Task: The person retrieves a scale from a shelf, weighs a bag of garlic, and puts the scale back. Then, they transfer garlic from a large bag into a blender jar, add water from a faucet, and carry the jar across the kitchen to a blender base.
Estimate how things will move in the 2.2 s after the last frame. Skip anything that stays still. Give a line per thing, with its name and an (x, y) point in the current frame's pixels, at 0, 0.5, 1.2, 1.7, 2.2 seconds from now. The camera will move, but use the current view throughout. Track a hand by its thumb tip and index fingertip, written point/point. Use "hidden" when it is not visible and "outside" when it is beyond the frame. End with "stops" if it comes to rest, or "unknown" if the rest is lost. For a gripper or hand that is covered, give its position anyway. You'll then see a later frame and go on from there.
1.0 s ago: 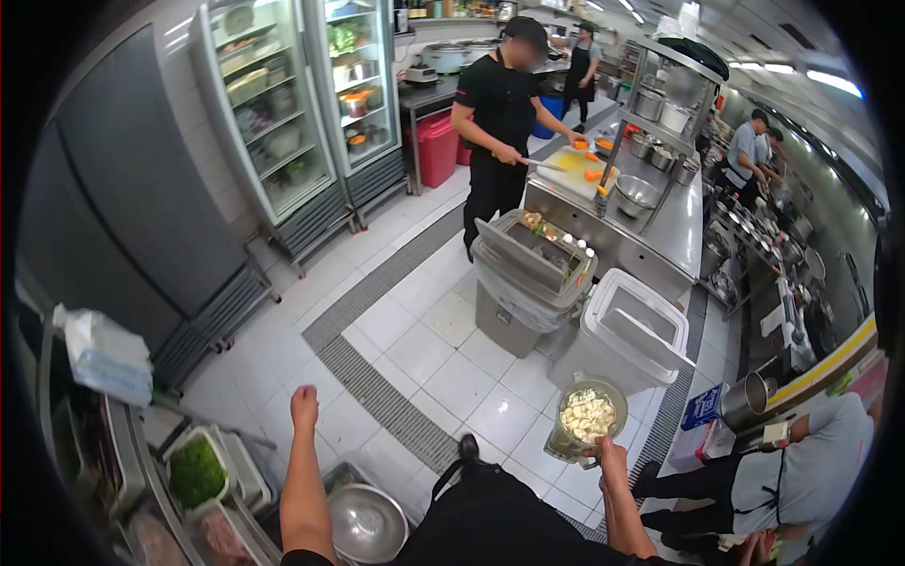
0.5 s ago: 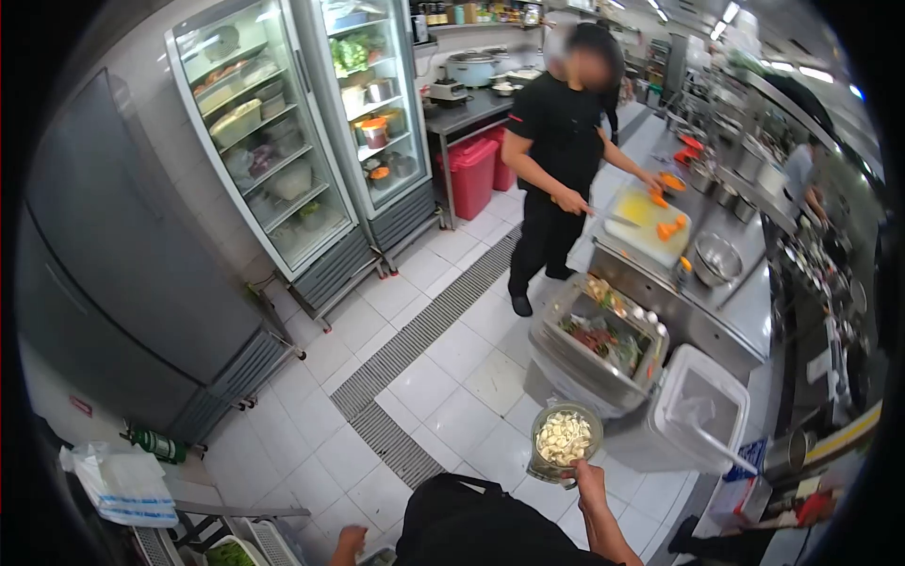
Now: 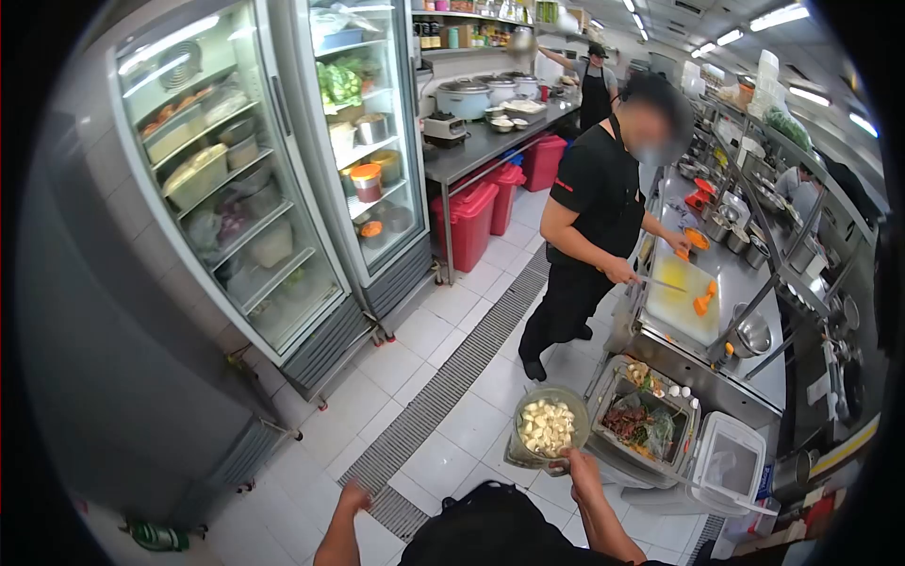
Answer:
clear blender jar with garlic cloves: (547, 427) (494, 313) (483, 196) (514, 145) (497, 106)
left hand: (370, 492)/(361, 479) (460, 295)/(465, 297) (466, 186)/(476, 183) (498, 137)/(504, 136) (484, 96)/(480, 101)
right hand: (566, 447)/(553, 450) (509, 333)/(507, 343) (495, 209)/(487, 218) (537, 154)/(526, 162) (516, 117)/(517, 120)

